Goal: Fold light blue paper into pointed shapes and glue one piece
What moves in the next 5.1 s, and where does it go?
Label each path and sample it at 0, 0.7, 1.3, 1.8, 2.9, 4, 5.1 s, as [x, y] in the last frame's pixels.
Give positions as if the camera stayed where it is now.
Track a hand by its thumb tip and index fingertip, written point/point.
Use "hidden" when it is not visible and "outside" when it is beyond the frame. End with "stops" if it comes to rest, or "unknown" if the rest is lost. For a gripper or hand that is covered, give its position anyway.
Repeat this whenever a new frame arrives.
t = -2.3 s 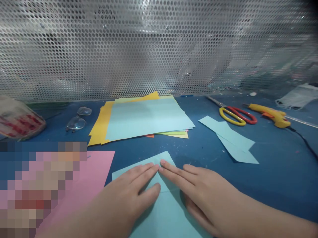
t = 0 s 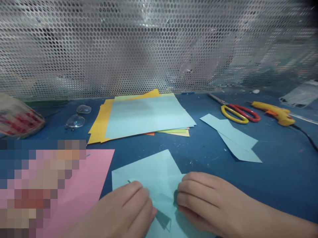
right hand: [181, 203]/[177, 207] [185, 199]/[178, 201] [191, 194]/[182, 196] [185, 189]/[181, 200] [182, 188]/[178, 200] [175, 183]/[176, 192] [174, 183]/[176, 194]

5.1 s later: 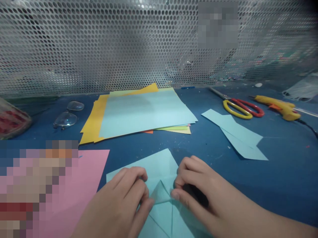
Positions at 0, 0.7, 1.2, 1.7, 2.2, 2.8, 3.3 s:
left hand: [144, 194]/[147, 205] [143, 195]/[152, 193] [141, 198]/[158, 194] [145, 214]/[160, 201] [147, 223]/[168, 202] [157, 230]/[163, 204] [119, 226]/[157, 219]
right hand: [175, 187]/[177, 199] [176, 187]/[184, 198] [176, 186]/[184, 198] [177, 185]/[184, 195] [177, 187]/[184, 199] [183, 188]/[172, 194] [176, 185]/[159, 184]

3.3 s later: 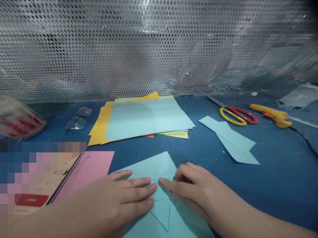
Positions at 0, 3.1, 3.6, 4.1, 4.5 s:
yellow hot glue gun: [273, 114] outside [255, 103] [200, 165] [194, 175]
left hand: [124, 213]/[156, 210] [120, 210]/[148, 198] [130, 235]/[151, 208] [131, 222]/[148, 207] [131, 221]/[148, 206]
right hand: [173, 183]/[159, 181] [305, 99]/[309, 96] [236, 108]/[236, 105] [194, 170]/[196, 168] [188, 176]/[194, 175]

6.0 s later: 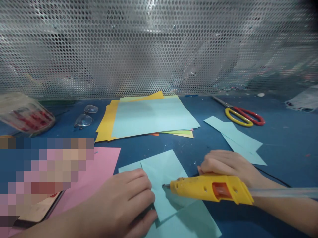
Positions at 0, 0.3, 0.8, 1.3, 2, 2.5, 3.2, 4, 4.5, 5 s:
yellow hot glue gun: [213, 188] [215, 186] [219, 186] [225, 194] [213, 190] [211, 190] [220, 190] [223, 195] [234, 200] [225, 196]
left hand: [152, 204]/[156, 209] [152, 204]/[156, 209] [152, 202]/[156, 209] [150, 202]/[153, 208] [155, 203]/[157, 207] [154, 204]/[156, 209] [154, 203]/[156, 208] [161, 207]/[157, 211] stops
right hand: [200, 169]/[206, 178] [202, 169]/[207, 176] [205, 169]/[212, 176] [212, 176]/[219, 181] [199, 173]/[207, 181] [201, 168]/[208, 181] [211, 170]/[214, 180] [210, 170]/[215, 182] [215, 168]/[225, 183] [221, 183]/[232, 190]

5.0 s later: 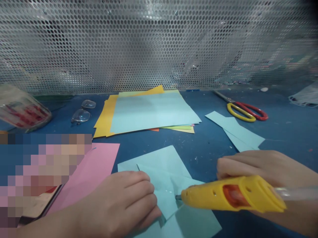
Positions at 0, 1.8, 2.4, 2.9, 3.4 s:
yellow hot glue gun: [231, 194] [275, 105] [271, 112] stops
left hand: [162, 203]/[156, 206] [158, 205]/[158, 205] [144, 210]/[161, 206] [151, 204]/[161, 201] [157, 198]/[158, 197]
right hand: [222, 178]/[234, 186] [255, 117]/[256, 112] [236, 125]/[237, 131] [204, 220]/[181, 210] [199, 201]/[177, 195]

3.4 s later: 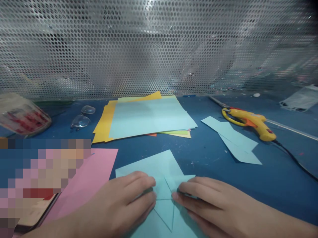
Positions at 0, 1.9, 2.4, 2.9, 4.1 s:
folded light blue paper: [165, 197] [171, 193] [170, 194] stops
yellow hot glue gun: [253, 121] hidden [257, 104] [237, 107] [234, 115]
left hand: [153, 203]/[155, 202] [147, 208]/[168, 196] [159, 217]/[171, 197] [159, 212]/[172, 197] [166, 236]/[181, 202]

